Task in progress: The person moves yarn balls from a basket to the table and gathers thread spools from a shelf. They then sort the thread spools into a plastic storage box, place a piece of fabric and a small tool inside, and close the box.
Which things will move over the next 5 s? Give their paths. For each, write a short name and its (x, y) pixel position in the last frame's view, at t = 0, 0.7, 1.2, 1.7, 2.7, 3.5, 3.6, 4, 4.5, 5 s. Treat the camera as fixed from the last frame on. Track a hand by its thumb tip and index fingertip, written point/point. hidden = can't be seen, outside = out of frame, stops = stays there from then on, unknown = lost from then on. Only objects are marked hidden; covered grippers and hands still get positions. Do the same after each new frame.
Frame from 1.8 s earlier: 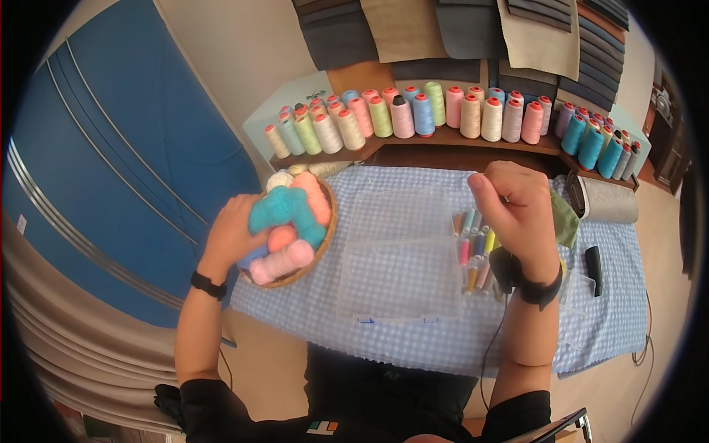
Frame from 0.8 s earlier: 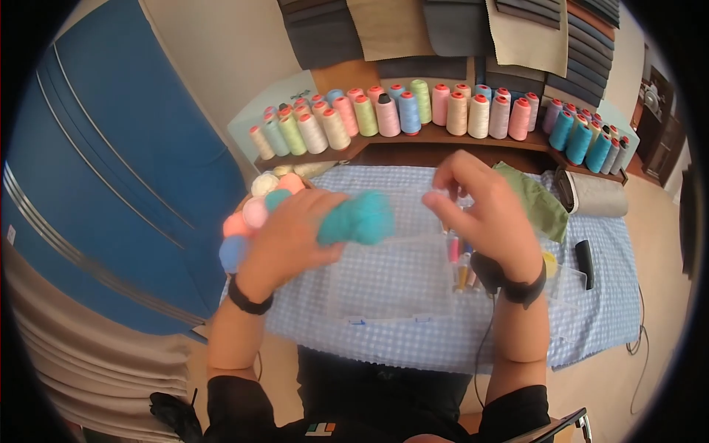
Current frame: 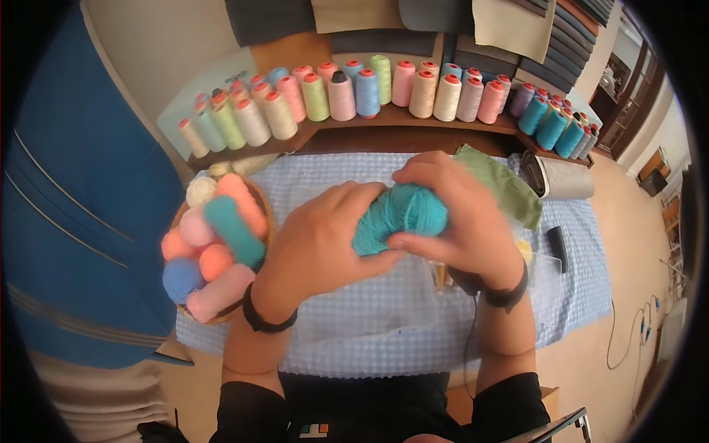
thick teal yarn skein: (392, 218) (392, 213) (509, 156) (504, 192) (510, 201) stops
left hand: (391, 247)/(382, 192) (391, 249)/(377, 187) (367, 232)/(349, 164) (314, 258)/(297, 187) (260, 259)/(257, 242) (331, 278)/(328, 257) (332, 283)/(327, 259) (305, 272)/(313, 260) (179, 253)/(179, 247) (226, 296)/(228, 279)
right hand: (390, 242)/(399, 177) (387, 231)/(402, 168) (505, 183)/(563, 141) (505, 199)/(531, 184) outside/(340, 439) (371, 436)/(396, 426) (368, 438)/(395, 430) (385, 431)/(404, 409) (446, 313)/(450, 324) (498, 305)/(516, 320)

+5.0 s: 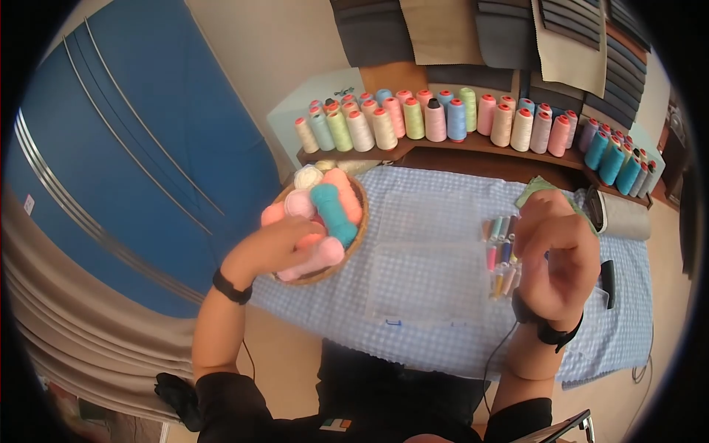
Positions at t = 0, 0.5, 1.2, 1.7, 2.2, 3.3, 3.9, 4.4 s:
pink yarn skein: (311, 259) (314, 250) (387, 212) (424, 213) (422, 220) stops
slim teal yarn skein: (333, 215) (333, 215) (333, 215) (333, 215) (333, 215) (333, 215) (335, 215) (405, 189)
left hand: (321, 248)/(326, 237) (331, 265)/(338, 235) (389, 225)/(393, 206) (424, 221)/(430, 206) (429, 226)/(431, 214) (314, 216)/(326, 196) (326, 219)/(341, 209) (385, 205)/(398, 175)
right hand: (520, 249)/(528, 251) (541, 244)/(553, 243) (533, 242)/(546, 240) (540, 237)/(554, 229) (482, 212)/(490, 201) (461, 212)/(462, 201) (473, 201)/(477, 189) (489, 189)/(489, 181)

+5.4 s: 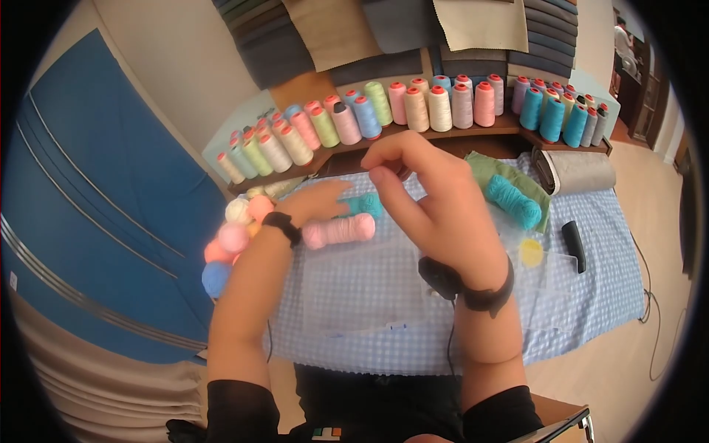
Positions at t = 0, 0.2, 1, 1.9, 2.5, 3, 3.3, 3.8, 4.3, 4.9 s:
peach yarn skein: (260, 207) (261, 210) (265, 223) (317, 217) (396, 210) (343, 230) stops
pink yarn ball: (233, 237) (233, 237) (233, 237) (233, 237) (233, 237) (233, 237) (233, 237) (232, 240) (278, 254) (329, 282)
left hand: (344, 206)/(350, 188) (311, 209)/(317, 187) (267, 228)/(277, 215) (329, 222)/(338, 207) (397, 213)/(409, 207) (306, 223)/(317, 202) (232, 265)/(231, 241) (238, 250)/(229, 224) (276, 273)/(271, 233) (289, 289)/(281, 253)
right hand: (374, 179)/(374, 166) (378, 176)/(377, 163) (525, 171)/(527, 149) (509, 186)/(508, 162) (507, 189)/(516, 163) (513, 187)/(501, 161) (466, 189)/(461, 166) (438, 199)/(430, 181) (423, 200)/(419, 182) (342, 213)/(344, 208)

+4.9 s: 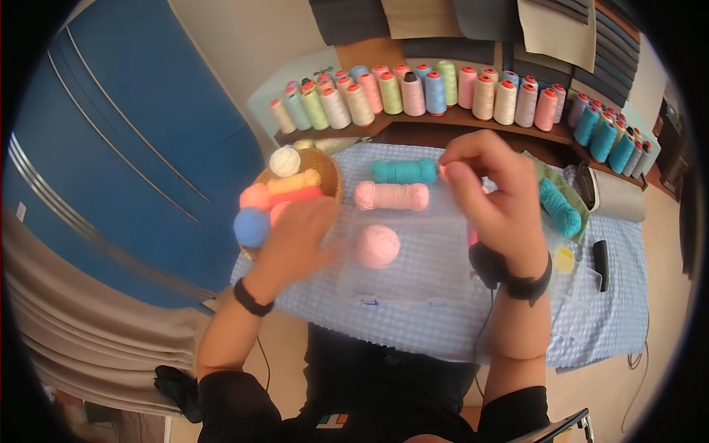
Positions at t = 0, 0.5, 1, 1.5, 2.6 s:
blue yarn ball: (251, 226) (251, 227) (251, 222) (384, 241) (423, 247)
left hand: (337, 246)/(338, 206) (263, 238)/(250, 207) (259, 236)/(246, 201) (380, 265)/(382, 209) (286, 226)/(277, 202)
right hand: (447, 168)/(449, 163) (402, 223)/(403, 211) (400, 234)/(401, 221) (408, 217)/(416, 216) (408, 209)/(417, 207)

